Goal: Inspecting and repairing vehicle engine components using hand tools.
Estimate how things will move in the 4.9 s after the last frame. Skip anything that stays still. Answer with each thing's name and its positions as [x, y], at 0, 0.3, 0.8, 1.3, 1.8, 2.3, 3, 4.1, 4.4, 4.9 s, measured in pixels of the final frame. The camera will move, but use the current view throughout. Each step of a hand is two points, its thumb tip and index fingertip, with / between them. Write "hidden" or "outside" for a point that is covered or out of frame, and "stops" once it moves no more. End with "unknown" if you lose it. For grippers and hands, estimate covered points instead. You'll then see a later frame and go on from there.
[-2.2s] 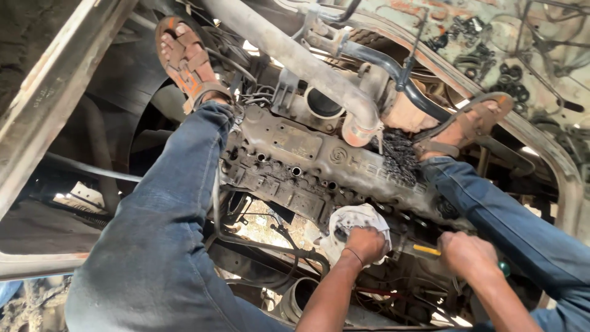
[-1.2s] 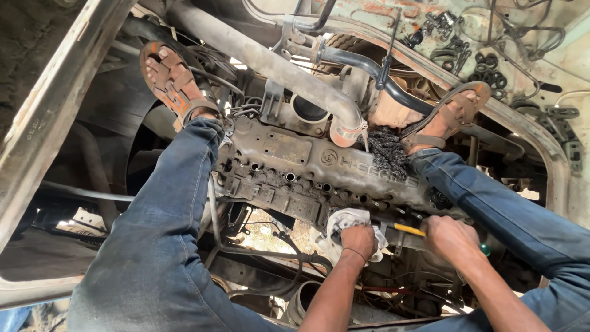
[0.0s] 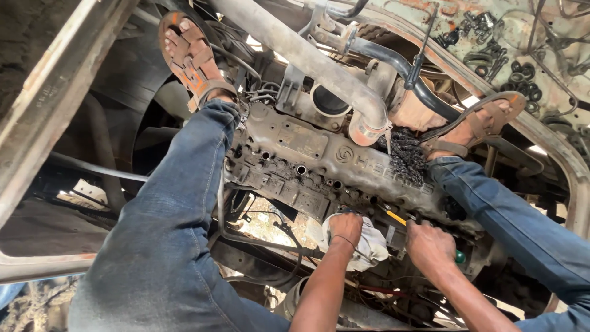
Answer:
stained white rag: [360, 240] [366, 240] [365, 245] [370, 246] [369, 250] [353, 240] stops
screwdriver with yellow shaft and green handle: [417, 230] [416, 232] [416, 234] [418, 235] [422, 238] [421, 228] [411, 221] [410, 211] stops
left hand: [352, 227]/[353, 229] [353, 215]/[352, 213] [345, 226]/[347, 226] [357, 239]/[356, 235] [349, 238]/[347, 236] [403, 211]/[402, 217] [400, 207]/[401, 211] [402, 200]/[401, 209] [404, 199]/[398, 207] [401, 199]/[398, 202]
right hand: [414, 237]/[413, 230] [415, 236]/[411, 229] [415, 240]/[411, 234] [416, 238]/[413, 235] [425, 239]/[420, 235] [418, 234]/[416, 227] [409, 227]/[409, 224] [401, 210]/[407, 208] stops

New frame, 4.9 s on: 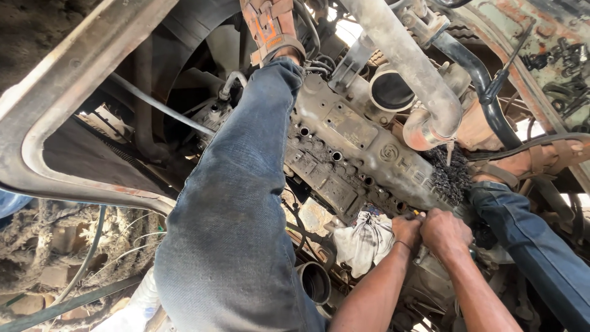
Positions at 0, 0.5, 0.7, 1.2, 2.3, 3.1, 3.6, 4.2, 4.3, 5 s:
screwdriver with yellow shaft and green handle: [436, 226] [450, 236] [442, 232] [434, 227] [438, 219] [441, 224] [443, 215] [438, 212] stops
left hand: [424, 213]/[420, 216] [420, 215]/[421, 225] [425, 215]/[427, 225] [422, 213]/[421, 219] [422, 228]/[418, 233] [421, 226]/[416, 232] [418, 226]/[416, 230] [416, 223]/[411, 227] stops
right hand: [428, 220]/[433, 223] [444, 233]/[442, 230] [441, 234]/[443, 233] [429, 225]/[430, 231] [435, 232]/[435, 226] [439, 226]/[438, 224] [441, 221]/[443, 223] [434, 217]/[435, 216] [433, 218]/[434, 217] [437, 231]/[434, 223]

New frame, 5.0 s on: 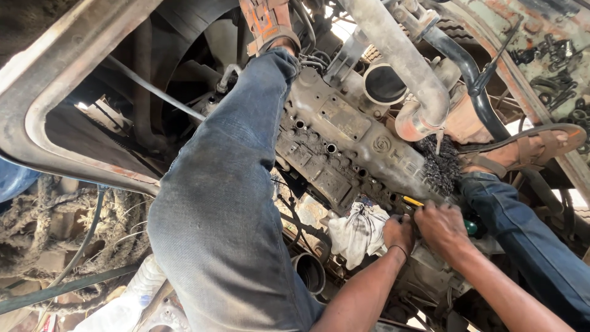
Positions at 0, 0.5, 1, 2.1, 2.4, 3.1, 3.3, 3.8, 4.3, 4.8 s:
screwdriver with yellow shaft and green handle: [431, 208] [424, 208] [419, 209] [435, 204] [427, 209] [435, 212] [430, 211] [430, 213] [441, 214] [423, 206]
left hand: [408, 214]/[404, 220] [406, 213]/[402, 219] [408, 213]/[404, 218] [399, 224]/[392, 232] [401, 225]/[393, 233] [414, 234]/[399, 235] stops
right hand: [429, 222]/[426, 215] [417, 220]/[418, 215] [422, 220]/[420, 212] [434, 208]/[435, 211] [427, 208]/[428, 211] [435, 214]/[434, 215] [428, 211]/[428, 211] [427, 209]/[428, 208] [440, 218]/[436, 213] [425, 214]/[426, 215]

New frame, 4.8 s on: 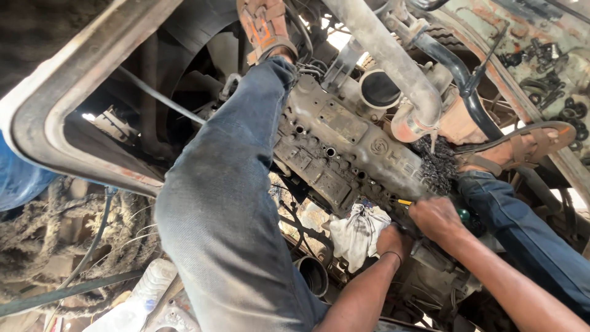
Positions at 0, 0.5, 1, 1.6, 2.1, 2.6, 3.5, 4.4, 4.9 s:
screwdriver with yellow shaft and green handle: [421, 205] [441, 216] [389, 208] [408, 208] [496, 247] [476, 239] [488, 250] [468, 239] [464, 234]
left hand: [411, 230]/[401, 233] [406, 224]/[399, 229] [406, 234]/[399, 230] [351, 184]/[355, 190] [335, 210]/[314, 212] [342, 211]/[327, 212] [343, 207]/[331, 208] [346, 203]/[335, 206] [347, 203]/[337, 206]
right hand: [423, 212]/[424, 214] [440, 217]/[432, 212] [394, 222]/[381, 211] [420, 213]/[415, 207] [486, 243]/[487, 242] [475, 238]/[474, 239] [478, 246]/[480, 246] [465, 239]/[467, 243] [462, 238]/[464, 240]

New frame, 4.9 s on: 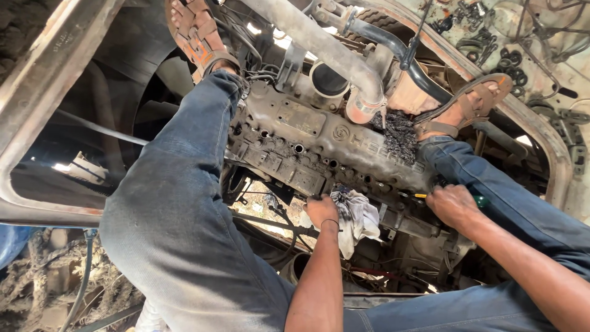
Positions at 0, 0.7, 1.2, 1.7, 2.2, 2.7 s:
right hand: [436, 202]/[439, 203] [437, 203]/[439, 206] [441, 200]/[442, 205] [424, 202]/[420, 202] [430, 190]/[426, 190] [432, 196]/[429, 195]

